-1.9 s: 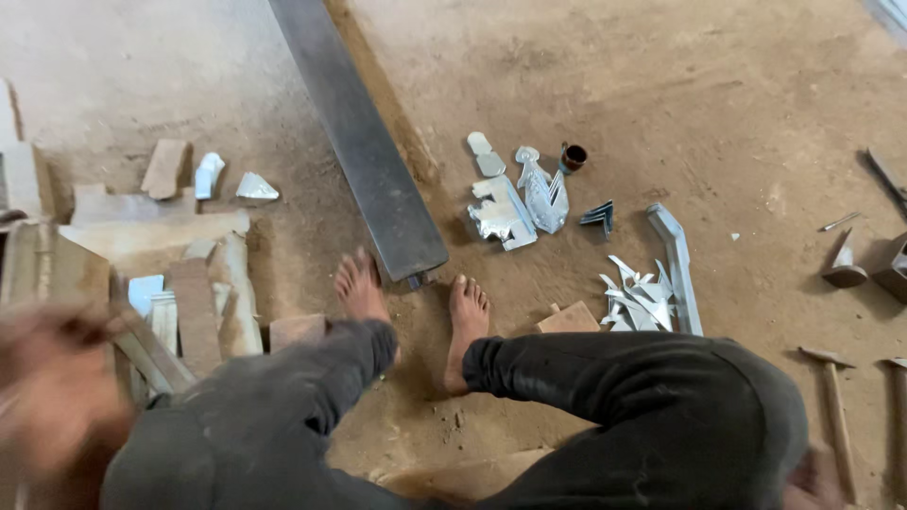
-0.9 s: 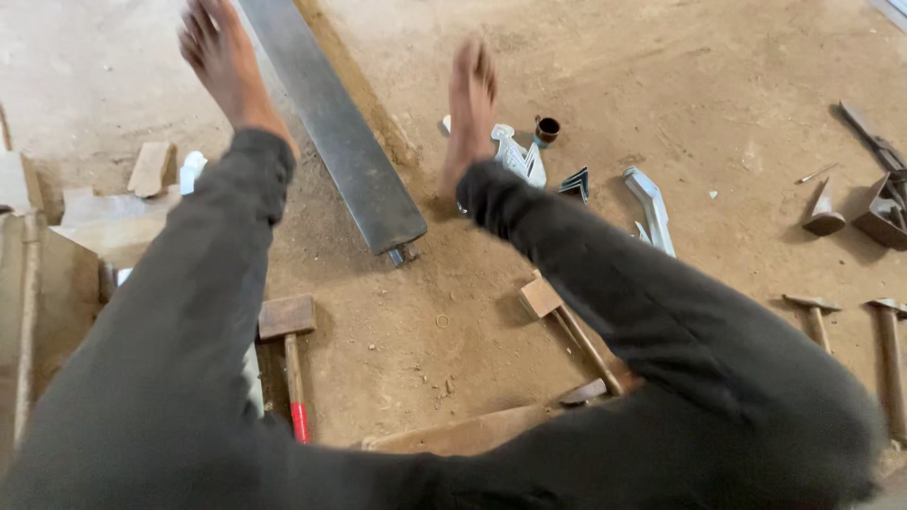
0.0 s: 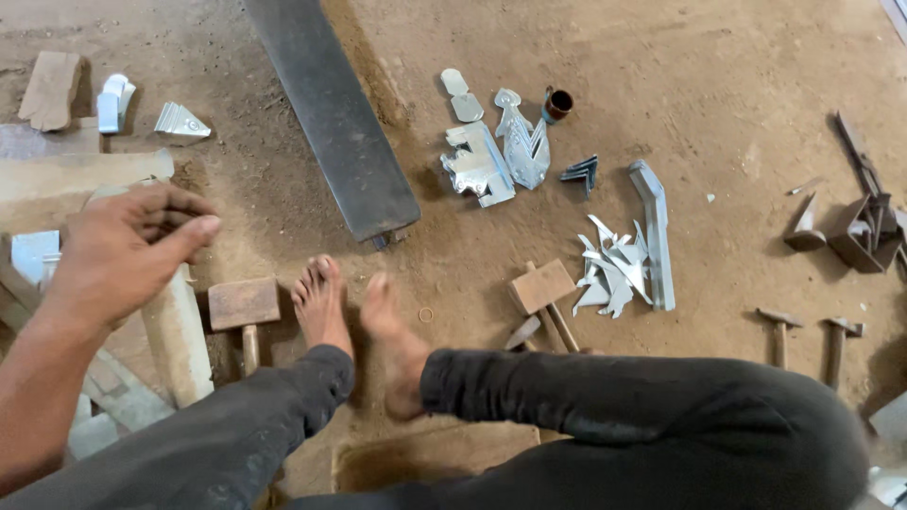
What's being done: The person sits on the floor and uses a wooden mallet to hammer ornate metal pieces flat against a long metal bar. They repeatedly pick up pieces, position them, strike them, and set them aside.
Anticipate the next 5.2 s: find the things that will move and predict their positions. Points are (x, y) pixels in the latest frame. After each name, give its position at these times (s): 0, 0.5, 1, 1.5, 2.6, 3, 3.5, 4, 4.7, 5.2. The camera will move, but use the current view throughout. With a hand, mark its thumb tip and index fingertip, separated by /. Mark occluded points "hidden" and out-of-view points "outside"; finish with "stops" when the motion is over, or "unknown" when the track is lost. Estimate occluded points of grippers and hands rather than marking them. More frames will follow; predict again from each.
wooden mallet with plain handle: (543, 288) (469, 236) (403, 190) (388, 153) (410, 210) stops
bunch of ornate metal plates: (478, 164) (478, 164) (478, 164) (478, 164) (471, 162) (354, 138) (357, 145) (336, 164) (326, 159) (341, 169)
left hand: (214, 228)/(215, 216) (290, 276)/(284, 264) (282, 271)/(272, 258) (283, 273)/(273, 259) (300, 205)/(303, 208) (373, 148)/(346, 115) (363, 147)/(343, 124) (328, 164)/(323, 160) (268, 150)/(316, 150) (303, 184)/(298, 174)
right hand: (413, 351)/(387, 292) (619, 99)/(635, 76) (450, 280)/(460, 279) (437, 246)/(442, 273) (480, 202)/(455, 167) (380, 184)/(355, 121) (374, 184)/(354, 129) (366, 192)/(349, 137) (341, 198)/(320, 140) (371, 152)/(360, 106)

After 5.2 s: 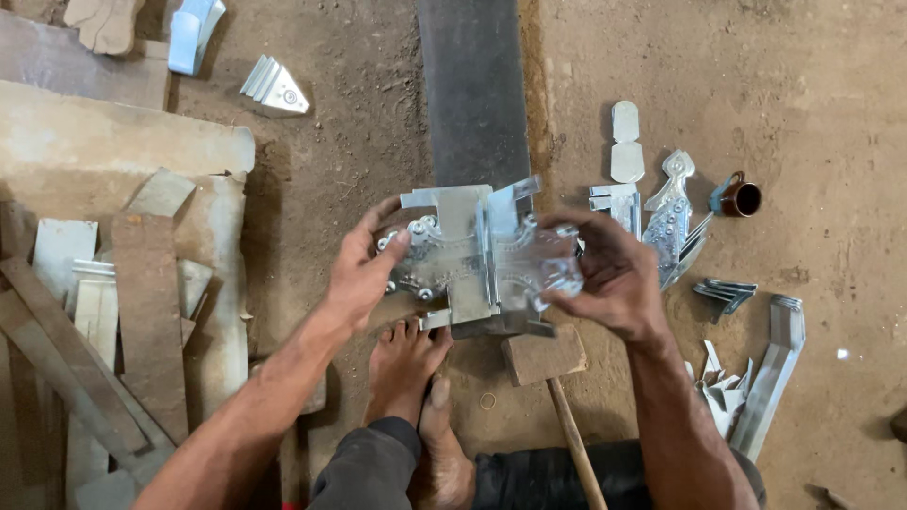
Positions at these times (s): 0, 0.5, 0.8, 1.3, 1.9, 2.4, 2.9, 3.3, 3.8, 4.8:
bunch of ornate metal plates: (475, 261) (445, 257) (433, 259) (336, 233) (334, 229) (334, 229) (334, 229) (334, 229) (334, 229) hidden
bunch of ornate metal plates: (616, 210) (616, 210) (616, 210) (605, 240) (660, 262) (529, 268) (500, 262) (492, 270) (490, 271) (331, 235)
left hand: (412, 238)/(403, 200) (424, 259)/(408, 214) (406, 264)/(397, 221) (307, 219)/(290, 195) (462, 295)/(446, 225) (526, 313)/(501, 208) (431, 245)/(432, 218) (464, 279)/(436, 211) (460, 279)/(440, 208) (307, 244)/(261, 200)
right hand: (536, 288)/(543, 210) (561, 233)/(564, 209) (481, 288)/(483, 252) (589, 283)/(581, 214) (618, 292)/(651, 219) (506, 325)/(511, 241) (516, 320)/(538, 234) (518, 320)/(529, 243) (503, 321)/(511, 244) (583, 273)/(575, 222)

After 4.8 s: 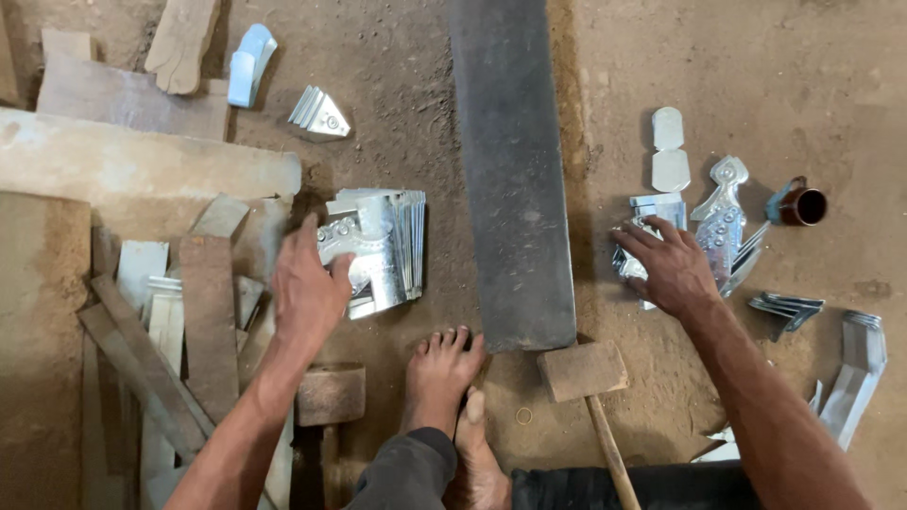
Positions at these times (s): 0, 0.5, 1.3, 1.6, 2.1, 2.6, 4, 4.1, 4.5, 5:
bunch of ornate metal plates: (652, 241) (584, 285) (528, 282) (527, 281) (525, 280) (475, 276) (363, 248) stops
bunch of ornate metal plates: hidden (664, 232) (664, 232) (664, 232) (664, 232) (664, 232) (535, 282) (526, 282) (531, 286) (531, 289)
left hand: (349, 258)/(308, 218) (565, 322)/(534, 203) (497, 284)/(475, 224) (484, 264)/(470, 212) (500, 274)/(468, 210) (435, 279)/(425, 230) (515, 280)/(498, 209) (512, 265)/(481, 200) (552, 314)/(499, 206) (543, 302)/(506, 212)
right hand: (627, 285)/(617, 232) (583, 335)/(599, 260) (544, 338)/(555, 259) (558, 314)/(569, 242) (565, 329)/(578, 242) (619, 238)/(631, 205) (556, 328)/(576, 250) (554, 328)/(572, 253) (538, 341)/(537, 258) (541, 338)/(534, 259)

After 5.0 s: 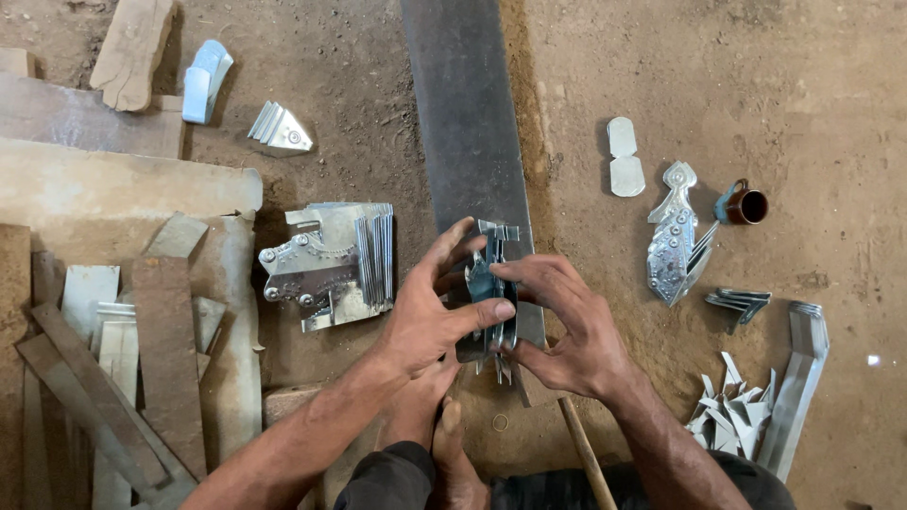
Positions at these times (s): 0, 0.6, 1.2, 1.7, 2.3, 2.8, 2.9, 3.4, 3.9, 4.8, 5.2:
bunch of ornate metal plates: (493, 297) (476, 295) (507, 295) (515, 295) (515, 293) (512, 293) (513, 294) (530, 271) (529, 249) (557, 271) (505, 286)
left hand: (506, 310)/(469, 222) (454, 299)/(454, 252) (414, 280)/(358, 206) (533, 322)/(502, 227) (520, 306)/(516, 276) (531, 390)/(504, 260) (528, 387)/(500, 261) (483, 324)/(490, 318) (486, 304)/(487, 293) (372, 239)/(367, 231) (341, 266)/(272, 217)
right hand: (508, 344)/(497, 268) (509, 336)/(516, 265) (514, 348)/(520, 272) (524, 344)/(514, 270) (513, 361)/(535, 264) (525, 366)/(524, 319) (531, 360)/(528, 314) (529, 328)/(518, 312) (512, 305)/(513, 307) (562, 328)/(540, 333) (505, 361)/(514, 354)

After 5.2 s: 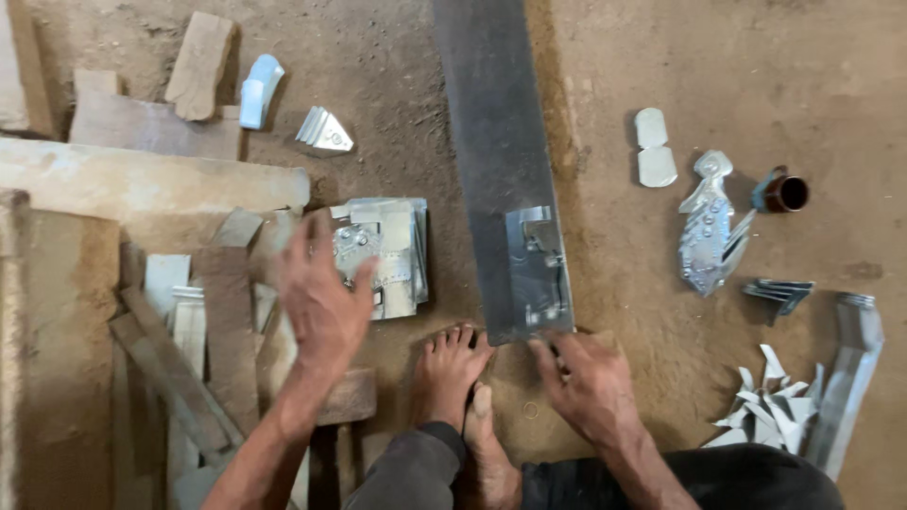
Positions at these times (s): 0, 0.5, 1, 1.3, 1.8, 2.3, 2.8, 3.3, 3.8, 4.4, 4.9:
wooden mallet with plain handle: (584, 354) (584, 354) (584, 354) (584, 354) (584, 354) (584, 354) (584, 354) (584, 354) (619, 333) (627, 341) (627, 341)
bunch of ornate metal plates: (536, 272) (526, 277) (480, 271) (477, 268) (377, 263) (364, 261) (366, 261) (411, 257) stops
single embossed metal plate: hidden hidden hidden hidden hidden (353, 262) (352, 262) (398, 257) stops
left hand: (381, 255)/(319, 209) (545, 286)/(511, 211) (407, 248)/(433, 231) (465, 278)/(455, 238) (364, 273)/(330, 235) (338, 287)/(281, 249) (336, 280)/(281, 250) (362, 285)/(328, 249) (475, 351)/(491, 321) (507, 341)/(476, 314) (488, 341)/(478, 318)
right hand: (536, 346)/(545, 339) (522, 337)/(532, 243) (503, 342)/(526, 243) (504, 309)/(511, 276) (404, 300)/(439, 256) (392, 301)/(417, 257) (394, 266)/(431, 237) (480, 420)/(477, 381) (618, 415)/(596, 411) (548, 432)/(550, 417) (463, 440)/(461, 444)

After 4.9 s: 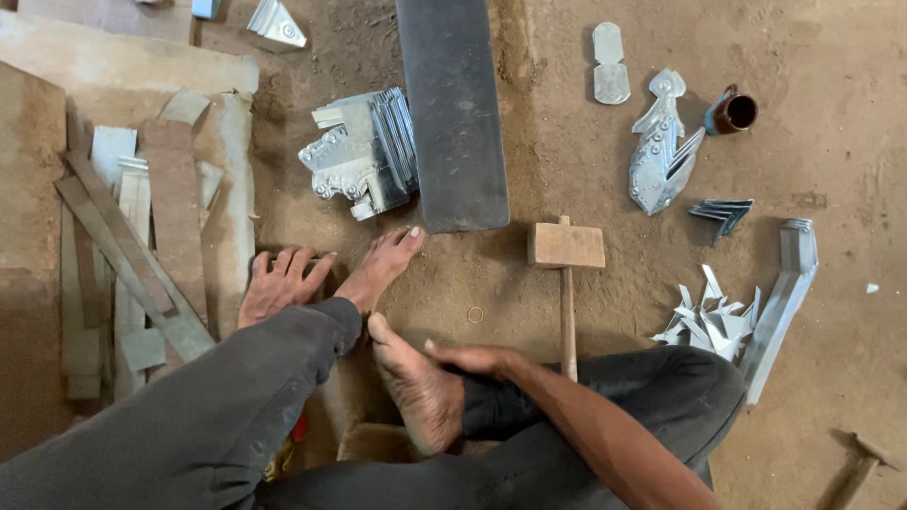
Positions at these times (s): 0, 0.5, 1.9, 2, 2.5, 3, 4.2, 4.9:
wooden mallet with plain handle: (567, 246) (567, 246) (550, 235) (552, 232) (572, 204) (556, 183) (536, 159) (540, 221)
single embossed metal plate: (349, 156) (349, 156) (398, 118) (429, 132) (454, 141) (452, 149) (450, 164) (447, 170)
left hand: (423, 224)/(424, 218) (422, 228)/(414, 206) (343, 123)/(340, 118) (389, 128)/(385, 126) (446, 136)/(451, 154) (446, 147)/(455, 161) (441, 164)/(447, 178) (435, 168)/(442, 175)
right hand: (408, 337)/(410, 350) (455, 333)/(459, 334) (544, 345)/(517, 364) (559, 341)/(527, 363) (552, 300)/(545, 321) (561, 286)/(571, 303) (545, 270)/(539, 292) (536, 297)/(545, 306)

